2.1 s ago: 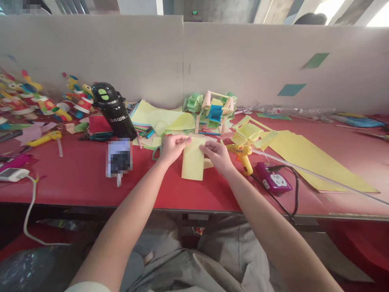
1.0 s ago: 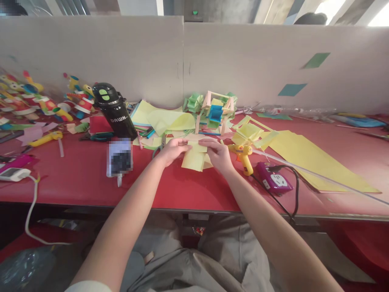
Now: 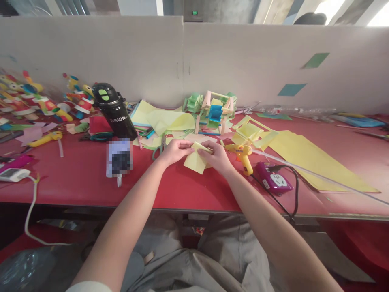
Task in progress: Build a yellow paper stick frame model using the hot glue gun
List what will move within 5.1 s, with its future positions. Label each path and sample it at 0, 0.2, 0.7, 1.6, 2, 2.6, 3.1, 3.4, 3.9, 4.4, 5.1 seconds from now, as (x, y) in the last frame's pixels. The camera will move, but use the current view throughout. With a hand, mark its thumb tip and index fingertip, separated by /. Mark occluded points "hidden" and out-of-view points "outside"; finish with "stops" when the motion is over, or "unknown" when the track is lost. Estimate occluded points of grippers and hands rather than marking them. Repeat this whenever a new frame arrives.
right hand: (198, 150)/(199, 149) (195, 150)/(198, 151) (194, 153)/(197, 151) (197, 149)/(202, 148) (194, 152)/(201, 151) (193, 154)/(200, 151) (198, 146)/(200, 150) (201, 143)/(201, 149) (204, 141)/(206, 152) (201, 144)/(204, 152) (196, 149)/(197, 154)

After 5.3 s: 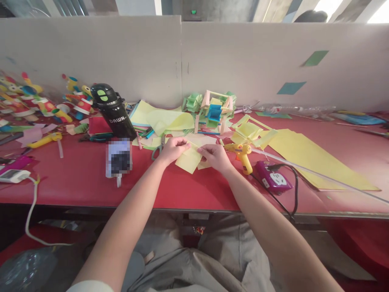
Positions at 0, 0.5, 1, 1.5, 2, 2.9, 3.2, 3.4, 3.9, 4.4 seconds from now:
yellow paper strip: (190, 158) (193, 151) (192, 150) (192, 150) (197, 147) (196, 147) (197, 144) (191, 148) (197, 150) (196, 151)
left hand: (193, 144)/(190, 148) (193, 143)/(192, 142) (189, 147)/(191, 144) (190, 146)/(188, 138) (195, 149)/(194, 141) (196, 145)/(193, 141) (198, 145)/(196, 137) (198, 147)/(194, 136) (194, 148)/(195, 142) (194, 147)/(195, 141)
right hand: (196, 148)/(197, 155) (197, 146)/(202, 152) (199, 149)/(197, 148) (200, 148)/(193, 145) (198, 148)/(199, 146) (197, 146)/(198, 145) (200, 143)/(202, 144) (193, 155)/(195, 144) (199, 146)/(199, 147) (199, 146)/(197, 147)

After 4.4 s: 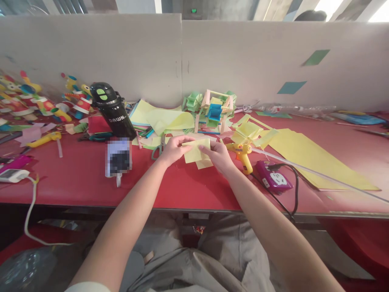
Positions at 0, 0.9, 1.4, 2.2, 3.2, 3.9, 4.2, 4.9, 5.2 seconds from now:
yellow paper strip: (196, 151) (194, 154) (192, 152) (188, 159) (193, 150) (197, 149) (197, 153) (198, 153) (193, 155)
left hand: (194, 147)/(195, 141) (196, 145)/(194, 147) (194, 144)/(191, 144) (194, 145)/(190, 148) (191, 143)/(192, 142) (195, 146)/(193, 142) (198, 152)/(194, 145) (197, 150)/(194, 149) (194, 144)/(190, 148)
right hand: (199, 145)/(198, 146) (202, 141)/(201, 148) (202, 141)/(202, 149) (195, 152)/(197, 157) (201, 154)/(191, 150) (198, 146)/(201, 149) (199, 144)/(200, 148) (197, 148)/(199, 155) (194, 149)/(196, 156)

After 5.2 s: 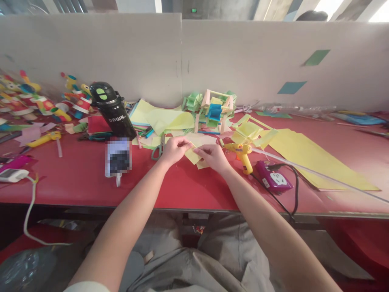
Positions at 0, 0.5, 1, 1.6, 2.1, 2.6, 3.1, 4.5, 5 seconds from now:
yellow paper strip: (193, 155) (193, 151) (191, 146) (195, 148) (200, 151) (198, 156) stops
left hand: (194, 144)/(190, 148) (193, 142)/(192, 145) (193, 143)/(190, 137) (193, 148)/(192, 132) (195, 150)/(194, 140) (193, 155)/(199, 147) (193, 147)/(195, 142) (196, 144)/(196, 146) (196, 141)/(195, 144)
right hand: (194, 149)/(195, 156) (197, 146)/(196, 149) (195, 148)/(191, 144) (193, 152)/(193, 147) (200, 145)/(203, 144) (207, 142)/(208, 143) (208, 140)/(206, 141) (201, 148)/(204, 147) (207, 150)/(202, 149)

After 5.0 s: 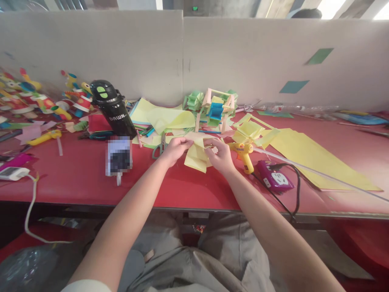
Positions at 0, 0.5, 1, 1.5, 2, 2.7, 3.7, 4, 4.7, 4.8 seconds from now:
yellow paper strip: (198, 153) (200, 153) (199, 154) (198, 149) (201, 146) (191, 138) (207, 141) stops
left hand: (197, 140)/(196, 143) (198, 140)/(198, 143) (198, 142)/(201, 145) (196, 138)/(196, 141) (195, 141)/(198, 138) (190, 138)/(189, 135) (205, 145)/(204, 141) (202, 144)/(203, 140) stops
right hand: (208, 149)/(203, 148) (209, 150)/(205, 149) (200, 145)/(210, 154) (198, 146)/(203, 151) (204, 143)/(204, 142) (196, 148)/(195, 150) (205, 143)/(203, 144) (201, 144)/(200, 144) (202, 144)/(196, 143) (202, 144)/(197, 143)

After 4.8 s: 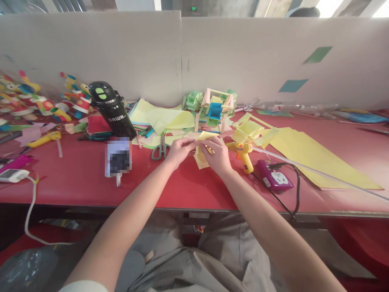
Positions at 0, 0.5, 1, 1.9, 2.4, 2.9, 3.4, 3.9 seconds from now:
yellow paper strip: (205, 141) (205, 141) (205, 141) (196, 141) (194, 139) (203, 142) (197, 145) (197, 142)
left hand: (200, 142)/(200, 141) (200, 143)/(200, 142) (199, 143)/(199, 141) (189, 138)/(190, 135) (186, 134)/(186, 129) (196, 138)/(194, 133) (190, 136)/(187, 133) (189, 136)/(187, 132)
right hand: (202, 144)/(196, 143) (202, 145)/(196, 144) (202, 145)/(197, 145) (193, 152)/(188, 148) (207, 138)/(208, 137) (201, 143)/(199, 139) stops

